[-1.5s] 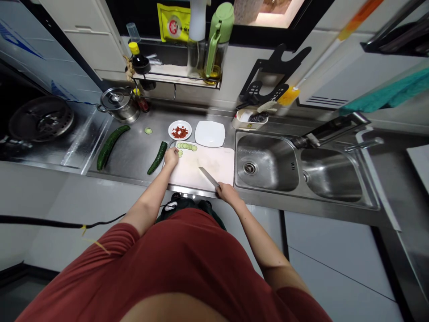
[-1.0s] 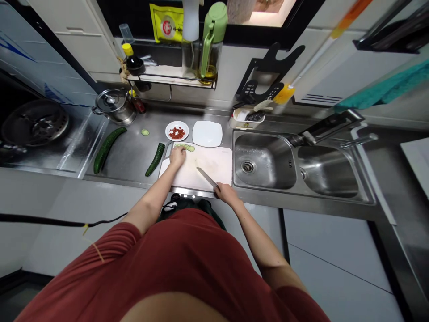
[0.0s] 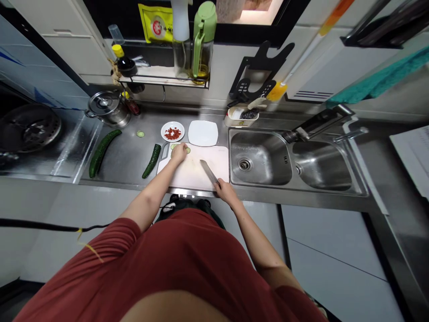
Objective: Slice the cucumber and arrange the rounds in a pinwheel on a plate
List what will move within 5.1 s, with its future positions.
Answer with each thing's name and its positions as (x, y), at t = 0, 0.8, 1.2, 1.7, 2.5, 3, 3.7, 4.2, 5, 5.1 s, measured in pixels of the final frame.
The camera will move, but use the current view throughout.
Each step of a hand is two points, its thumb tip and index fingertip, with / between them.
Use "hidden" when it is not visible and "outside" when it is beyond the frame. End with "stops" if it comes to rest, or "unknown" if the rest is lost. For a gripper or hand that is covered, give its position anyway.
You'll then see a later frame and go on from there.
kitchen knife: (211, 176) (202, 174) (201, 173) stops
round cucumber slice: (188, 150) (187, 162) stops
left hand: (185, 150)/(187, 148) (184, 161)/(186, 159) stops
right hand: (215, 184)/(216, 184) (208, 179)/(208, 178) (208, 179)/(207, 178) (208, 181)/(206, 179) (207, 178)/(203, 176) (209, 182)/(207, 179) (208, 179)/(203, 176) stops

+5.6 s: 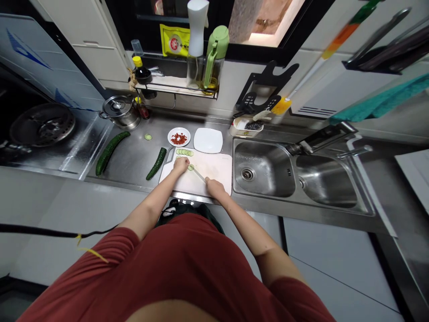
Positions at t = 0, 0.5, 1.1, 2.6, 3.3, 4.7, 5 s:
kitchen knife: (202, 176) (201, 176) (204, 178) (206, 179) (205, 179) (211, 179) (211, 180)
round cucumber slice: (191, 167) (191, 167) (191, 167) (178, 163) (179, 164) hidden hidden
left hand: (187, 164)/(189, 164) (187, 164)/(189, 164) (188, 165)/(189, 165) (175, 163)/(175, 162) (175, 163)/(176, 162) (189, 155)/(190, 151) (188, 154)/(191, 151)
right hand: (211, 185)/(207, 183) (210, 184)/(206, 182) (213, 188)/(209, 185) (212, 186)/(212, 186) (211, 186)/(212, 185) (215, 188)/(216, 189) (215, 189)/(216, 190)

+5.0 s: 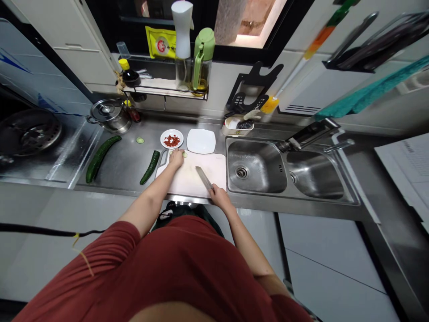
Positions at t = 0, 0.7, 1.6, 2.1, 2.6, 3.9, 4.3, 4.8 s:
kitchen knife: (206, 181) (206, 179) (197, 181) stops
round cucumber slice: (185, 155) hidden (186, 170) stops
right hand: (210, 190)/(211, 190) (211, 189)/(211, 189) (204, 190)/(203, 188) stops

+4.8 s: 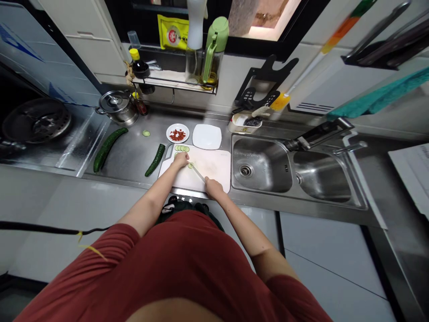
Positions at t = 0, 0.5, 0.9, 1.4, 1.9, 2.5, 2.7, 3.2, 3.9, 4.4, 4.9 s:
kitchen knife: (200, 175) (200, 175) (201, 177) (200, 175) (202, 177) (201, 175) (201, 175) (201, 175) (204, 178) (212, 175) (215, 171)
right hand: (208, 185)/(206, 183) (208, 184)/(206, 182) (208, 186)/(207, 184) (208, 184)/(206, 182) (209, 187)/(208, 185) (208, 184)/(206, 183) (208, 184)/(206, 182) (209, 185)/(206, 183) (211, 190)/(209, 187) (216, 185)/(216, 184) (219, 181)/(220, 177)

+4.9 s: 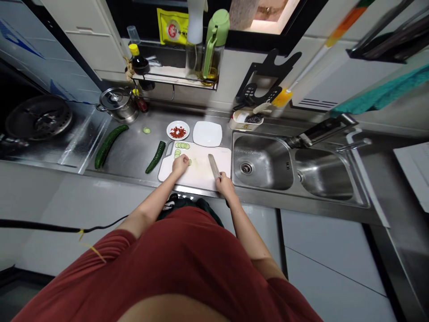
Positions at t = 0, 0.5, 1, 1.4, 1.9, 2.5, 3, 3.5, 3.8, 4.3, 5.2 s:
kitchen knife: (215, 168) (214, 169) (214, 169) (214, 169) (214, 169) (214, 168) (213, 168) (214, 168) (213, 168) (212, 168) (201, 173)
round cucumber slice: (189, 162) (178, 160) (176, 160) (176, 160) (176, 160) (176, 160) (176, 160) (176, 160) (176, 160) (176, 160) hidden
round cucumber slice: (187, 146) (187, 146) (187, 146) (187, 146) (187, 146) (188, 146) (188, 148) (194, 159) (195, 160) stops
left hand: (187, 162)/(188, 160) (175, 159)/(176, 157) (173, 159)/(175, 158) (174, 158)/(175, 155) (185, 150)/(186, 144) (185, 147)/(187, 144) (188, 147)/(187, 148) (192, 159)/(192, 156) (194, 162)/(193, 160) (190, 164)/(190, 162) (189, 160)/(190, 160)
right hand: (219, 178)/(220, 174) (217, 179)/(218, 176) (217, 179)/(218, 178) (218, 179)/(218, 179) (217, 179)/(217, 179) (217, 179)/(217, 179) (217, 179)/(217, 178) (217, 179)/(216, 178) (217, 179)/(217, 178) (216, 179)/(216, 178) (207, 182)/(206, 181)

